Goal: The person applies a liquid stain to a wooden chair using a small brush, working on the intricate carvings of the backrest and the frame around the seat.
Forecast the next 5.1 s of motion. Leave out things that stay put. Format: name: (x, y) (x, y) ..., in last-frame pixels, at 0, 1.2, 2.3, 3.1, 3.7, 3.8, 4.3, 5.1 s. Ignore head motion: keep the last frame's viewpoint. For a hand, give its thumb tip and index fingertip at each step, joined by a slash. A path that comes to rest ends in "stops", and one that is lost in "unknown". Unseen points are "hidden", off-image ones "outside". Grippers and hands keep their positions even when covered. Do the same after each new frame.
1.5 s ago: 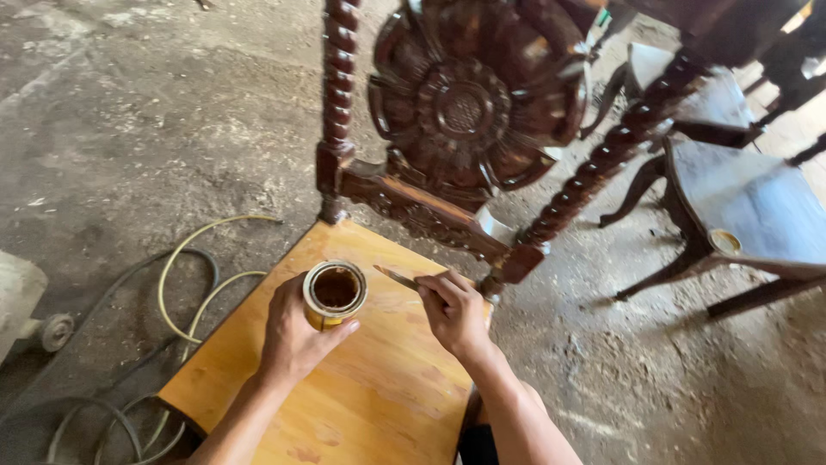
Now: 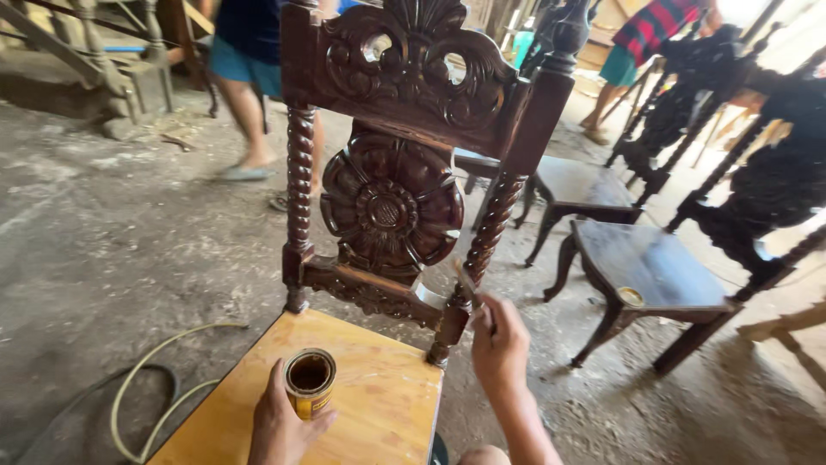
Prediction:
small open yellow tin can: (310, 381) (364, 347) (385, 346) stops
small narrow knife-like applicator: (470, 289) (406, 337) (571, 87) (575, 80) (580, 67) (578, 67) (586, 64) (574, 96)
left hand: (333, 411)/(280, 355) (369, 370)/(342, 320) (398, 371)/(369, 320) (397, 364)/(367, 317) (400, 371)/(372, 321) stops
right hand: (483, 312)/(482, 296) (445, 335)/(425, 330) (588, 124)/(584, 97) (599, 105)/(586, 89) (607, 93)/(592, 74) (600, 97)/(588, 78) (615, 95)/(592, 83) (607, 103)/(589, 91)

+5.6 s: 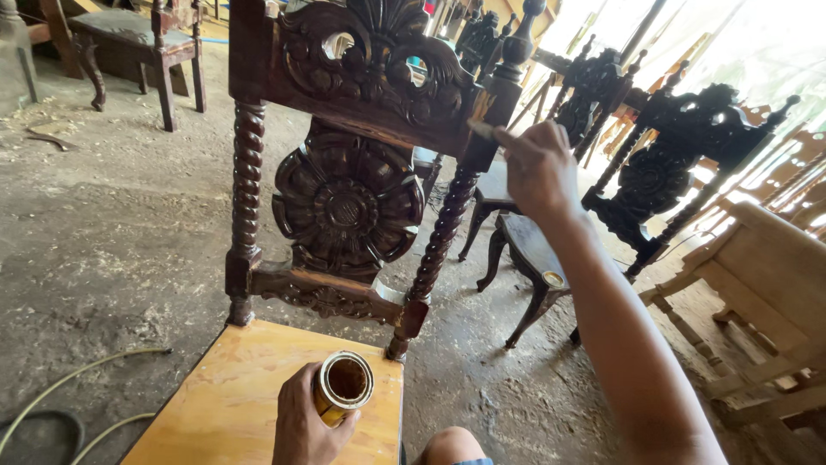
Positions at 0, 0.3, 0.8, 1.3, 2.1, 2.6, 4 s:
small narrow knife-like applicator: (488, 132) (504, 116) (491, 127) (424, 159) (401, 162) (395, 157) (374, 151)
right hand: (512, 147)/(497, 137) (525, 140)/(511, 131) (511, 151)/(500, 140) (447, 184)/(437, 164) (425, 188)/(414, 168) (415, 189)/(405, 166) (393, 183)/(382, 157)

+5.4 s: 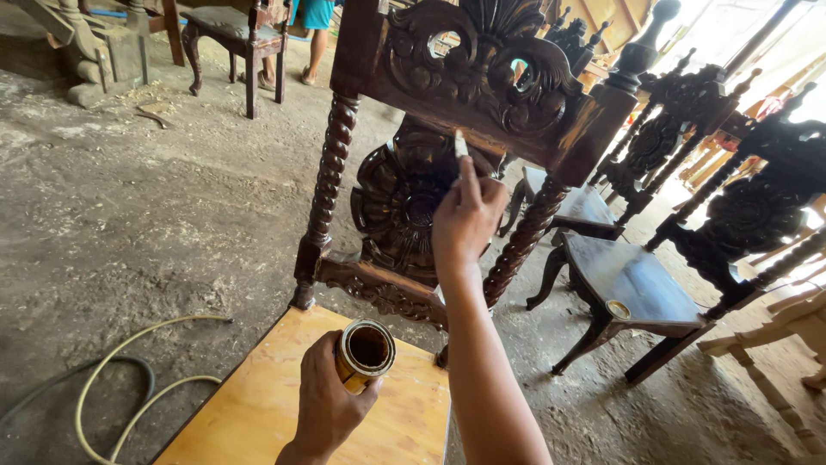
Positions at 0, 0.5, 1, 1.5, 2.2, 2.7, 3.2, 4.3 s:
small narrow knife-like applicator: (461, 147) (458, 135) (460, 140) (463, 138) (460, 126) (442, 123) (449, 115) (448, 108)
right hand: (459, 185)/(464, 159) (457, 174)/(459, 147) (470, 175)/(466, 148) (474, 174)/(467, 145) (491, 146)/(469, 121) (466, 122)/(445, 119) (488, 113)/(458, 110) (483, 112)/(456, 114)

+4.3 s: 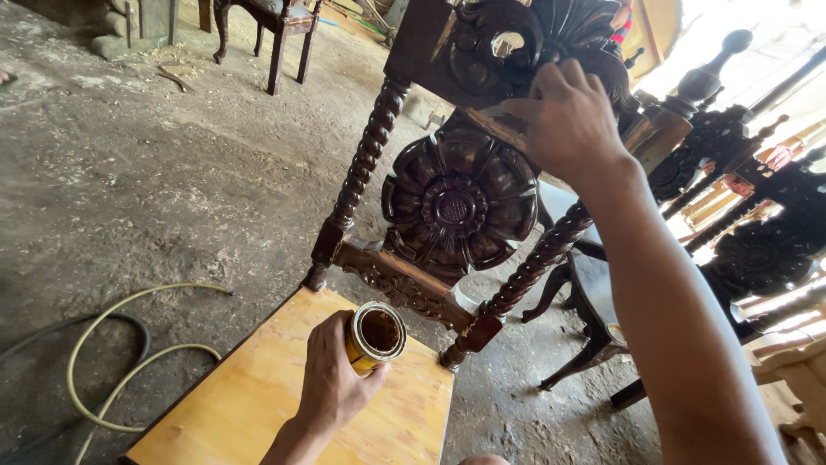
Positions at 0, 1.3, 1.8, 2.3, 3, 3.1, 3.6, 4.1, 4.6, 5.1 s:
small open yellow tin can: (374, 338) (374, 342) (374, 347) (381, 360) outside stops
small narrow knife-like applicator: (496, 111) (538, 131) (564, 173) (454, 360) (433, 407) (444, 422) (477, 449) (509, 452) (492, 457) (485, 455)
left hand: (381, 361)/(352, 312) (382, 368)/(354, 319) (383, 370)/(352, 320) (390, 387)/(359, 334) outside outside outside outside outside outside
right hand: (530, 120)/(503, 118) (555, 139)/(543, 133) (582, 189)/(575, 180) (464, 370)/(461, 361) (445, 425)/(444, 422) (459, 438)/(459, 433) (493, 464)/(490, 458) outside outside outside

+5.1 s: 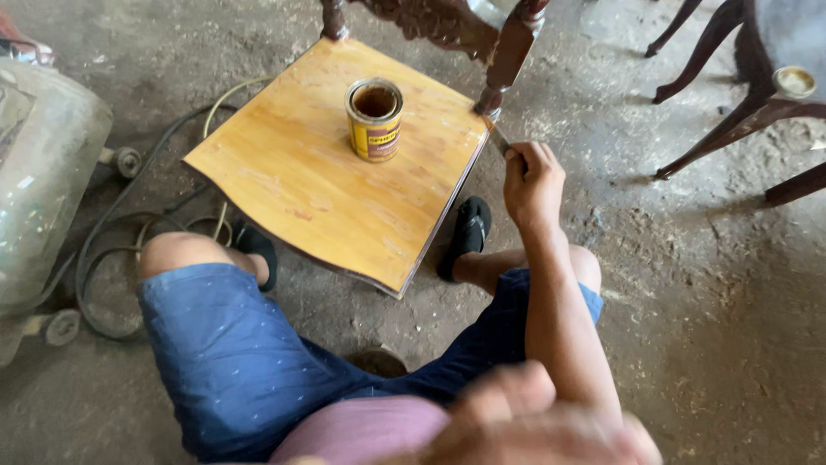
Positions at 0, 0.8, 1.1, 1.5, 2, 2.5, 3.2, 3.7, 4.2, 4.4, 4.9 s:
small open yellow tin can: (374, 119) (374, 119) (374, 119) (388, 122) (359, 218) (363, 219) (379, 221) (405, 239) (380, 225) (332, 193) (357, 197)
small narrow knife-like applicator: (499, 141) (455, 250) (465, 293) (437, 307) (436, 291) (426, 306) (463, 278) (443, 254) (461, 243) (483, 274) (435, 289)
left hand: (435, 359)/(416, 319) (344, 271)/(320, 246) (389, 220)/(337, 172) (415, 147)/(371, 107) (388, 241)/(339, 198) (390, 242)/(341, 197) (401, 242)/(356, 192) (427, 260)/(407, 213) (417, 249)/(383, 197) (372, 216)/(314, 175) (384, 222)/(334, 174)
right hand: (515, 155)/(514, 153) (472, 259)/(467, 247) (484, 306)/(478, 293) (469, 325)/(451, 303) (465, 317)/(446, 290) (459, 323)/(437, 305) (485, 297)/(470, 275) (454, 263)/(446, 251) (496, 254)/(488, 237) (508, 289)/(502, 276) (463, 310)/(448, 289)

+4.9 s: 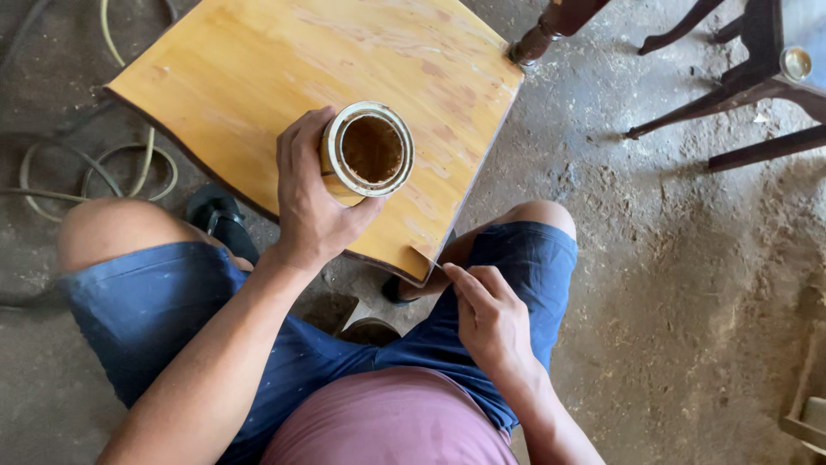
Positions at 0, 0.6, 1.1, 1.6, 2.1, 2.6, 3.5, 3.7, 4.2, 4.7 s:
small open yellow tin can: (364, 154) (374, 157) (385, 166) (405, 189) (372, 182) (357, 170) (372, 159) (370, 156) outside outside
small narrow knife-like applicator: (432, 262) (437, 258) (440, 246) (450, 213) (470, 205) (467, 196) (455, 204) (458, 208) (378, 264) (414, 243)
left hand: (383, 180)/(329, 112) (390, 183)/(341, 118) (389, 188)/(351, 119) (405, 206)/(392, 151) (384, 203)/(344, 142) (369, 192)/(322, 125) (378, 186)/(334, 115) (387, 181)/(338, 116) (70, 152)/outside (40, 114)/outside
right hand: (461, 288)/(449, 264) (462, 282)/(450, 261) (467, 277)/(455, 252) (488, 243)/(474, 205) (508, 227)/(506, 213) (494, 229)/(485, 201) (492, 228)/(473, 212) (483, 230)/(472, 213) (415, 284)/(400, 265) (438, 262)/(430, 244)

